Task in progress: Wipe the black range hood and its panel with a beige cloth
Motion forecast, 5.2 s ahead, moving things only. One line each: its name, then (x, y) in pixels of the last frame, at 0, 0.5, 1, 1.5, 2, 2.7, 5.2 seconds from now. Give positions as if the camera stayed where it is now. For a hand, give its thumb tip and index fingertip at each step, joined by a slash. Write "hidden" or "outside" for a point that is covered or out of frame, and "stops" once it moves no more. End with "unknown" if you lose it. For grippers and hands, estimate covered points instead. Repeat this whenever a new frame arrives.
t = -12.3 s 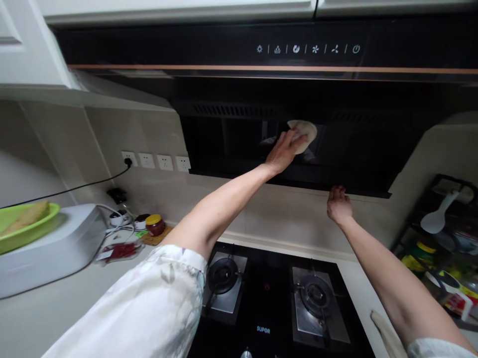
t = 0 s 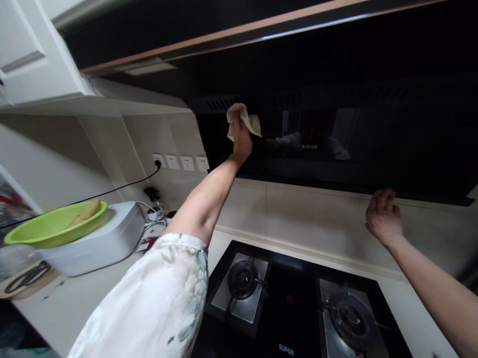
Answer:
beige cloth: hidden hidden (258, 111) (261, 108) (268, 111) (272, 124) (289, 159)

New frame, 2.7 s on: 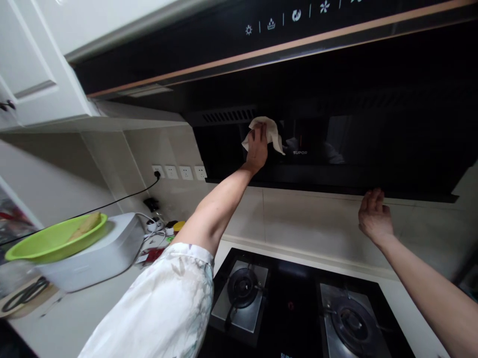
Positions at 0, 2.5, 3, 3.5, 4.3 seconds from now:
beige cloth: (265, 132) (283, 164) (279, 167) (274, 169) (219, 168)
left hand: (262, 138)/(267, 123) (276, 173)/(290, 165) unknown

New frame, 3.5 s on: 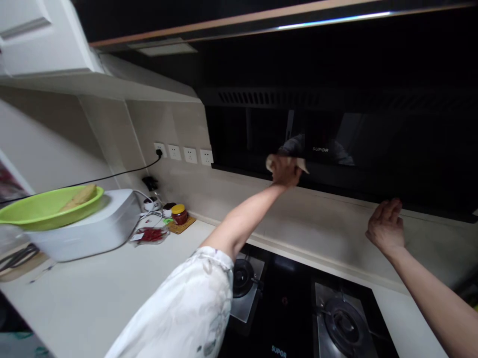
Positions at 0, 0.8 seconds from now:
beige cloth: (285, 164) (227, 155)
left hand: (311, 176)/(312, 165) (237, 161)/(228, 151)

